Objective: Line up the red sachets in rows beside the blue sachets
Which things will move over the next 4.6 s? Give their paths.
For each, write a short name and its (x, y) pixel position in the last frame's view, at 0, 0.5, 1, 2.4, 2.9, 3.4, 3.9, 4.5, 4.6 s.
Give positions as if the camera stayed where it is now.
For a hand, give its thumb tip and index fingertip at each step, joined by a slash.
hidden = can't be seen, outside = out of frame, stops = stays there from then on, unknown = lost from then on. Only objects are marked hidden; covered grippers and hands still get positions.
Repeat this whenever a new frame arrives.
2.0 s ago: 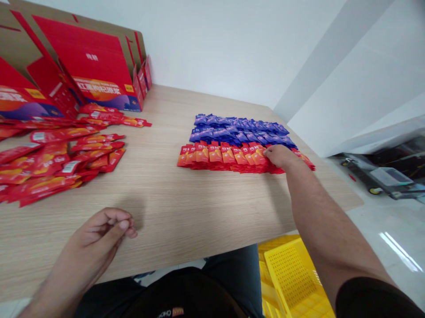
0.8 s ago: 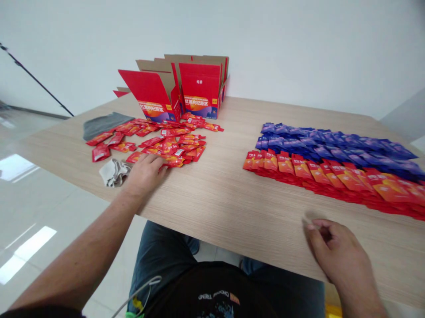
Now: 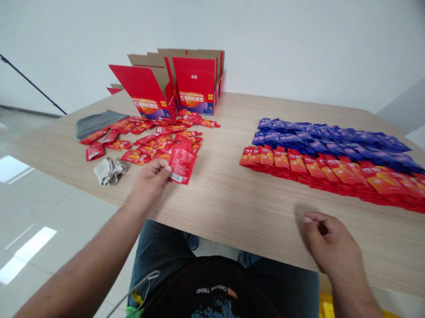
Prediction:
red sachet: (182, 163) (242, 234) (329, 163) (318, 164) stops
red sachet: (166, 159) (166, 159) (166, 159) (166, 159) (165, 159) (162, 153) (210, 186) (261, 218) (285, 172)
left hand: (172, 166)/(168, 170) (248, 232)/(247, 231) (217, 200)/(209, 208) (212, 202)/(210, 208) (171, 167)/(171, 165) (173, 155)/(171, 160) (203, 170)/(197, 175) (249, 198)/(245, 194) (241, 200)/(238, 195)
right hand: (303, 217)/(303, 215) (243, 223)/(245, 226) (334, 161)/(345, 171) (319, 213)/(318, 212) (309, 221)/(312, 223) (311, 220)/(310, 219) (286, 215)/(280, 216) (273, 212)/(267, 217) (291, 178)/(293, 185)

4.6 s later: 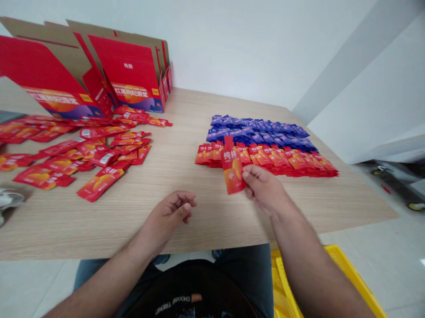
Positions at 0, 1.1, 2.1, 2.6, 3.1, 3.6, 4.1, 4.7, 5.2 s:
red sachet: (232, 167) (251, 154) (251, 154) (251, 154) hidden hidden hidden hidden hidden
red sachet: (100, 184) (100, 184) (105, 194) (153, 192) (225, 145) (226, 150) (217, 148) stops
left hand: (194, 204)/(192, 198) (188, 212)/(188, 210) (102, 196)/(89, 192) (150, 192)/(136, 199) (226, 146)/(223, 143) (230, 151)/(225, 150) (222, 150)/(220, 152) (192, 163)/(188, 167) (191, 164)/(186, 167)
right hand: (236, 172)/(239, 177) (257, 160)/(255, 161) (241, 210)/(241, 210) (263, 211)/(261, 213) (265, 210)/(263, 213) (266, 210)/(263, 213) (266, 210)/(262, 213) (262, 208)/(261, 211) (262, 205)/(261, 208)

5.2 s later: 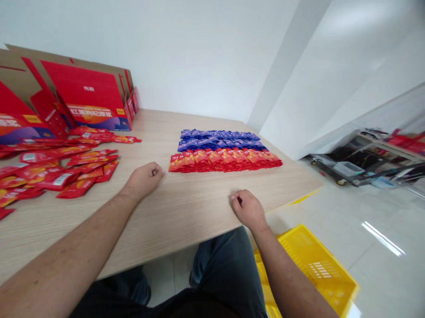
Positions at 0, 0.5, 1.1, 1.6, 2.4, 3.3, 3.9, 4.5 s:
red sachet: (58, 179) (58, 179) (58, 179) (58, 179) (58, 179) (46, 182) (36, 183) (97, 180)
left hand: (164, 172)/(160, 176) (163, 172)/(160, 176) (163, 173)/(160, 177) (164, 174)/(161, 178) (165, 176)/(162, 180) (109, 174)/(112, 174) (67, 179)/(75, 174) (68, 186)/(57, 195)
right hand: (233, 196)/(233, 200) (234, 197)/(234, 200) (227, 176)/(230, 161) (225, 179)/(225, 171) (225, 182)/(225, 184) (223, 184)/(226, 186) (223, 184)/(225, 187) (214, 189)/(214, 189)

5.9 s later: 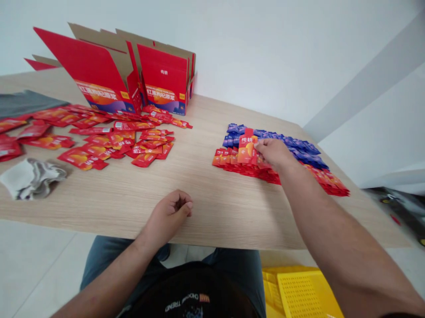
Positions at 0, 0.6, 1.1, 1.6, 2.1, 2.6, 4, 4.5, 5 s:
red sachet: (247, 148) (239, 156) (238, 155) (238, 155) (238, 155) (238, 155) hidden hidden hidden
red sachet: (144, 159) (144, 159) (144, 159) (144, 159) (144, 159) (144, 159) (227, 244) (283, 208) (310, 166)
left hand: (191, 203)/(189, 205) (192, 204)/(190, 207) (192, 204)/(190, 207) (193, 202)/(189, 206) (188, 200)/(184, 205) (186, 199)/(185, 204) (222, 232)/(215, 234) unknown
right hand: (253, 146)/(253, 152) (246, 153)/(246, 157) (248, 152)/(248, 150) (250, 200)/(249, 197) (262, 211)/(259, 211) (260, 212)/(259, 212) (227, 240)/(220, 229) (294, 208)/(286, 212) (310, 166)/(318, 169)

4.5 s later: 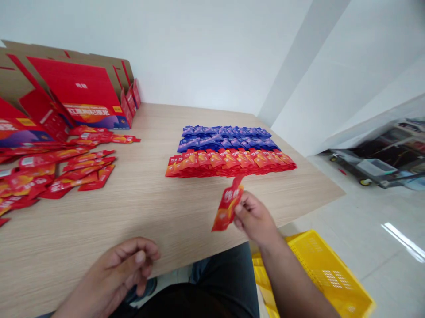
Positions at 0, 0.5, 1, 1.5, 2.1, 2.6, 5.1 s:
red sachet: (228, 207) (258, 153) (254, 157) (253, 157) (253, 157) hidden hidden
right hand: (234, 205)/(235, 209) (259, 152)/(265, 154) (259, 156)/(261, 159) (263, 168)/(263, 172) (239, 204)/(242, 210) (238, 204)/(244, 214) (239, 208)/(248, 218)

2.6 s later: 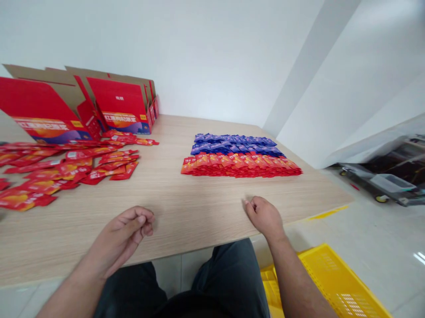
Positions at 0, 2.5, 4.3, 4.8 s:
bunch of red sachets: (114, 168) (114, 168) (114, 168) (123, 168)
left hand: (150, 219)/(151, 218) (179, 311)/(195, 295) (110, 200)/(116, 191) (139, 169)/(131, 157)

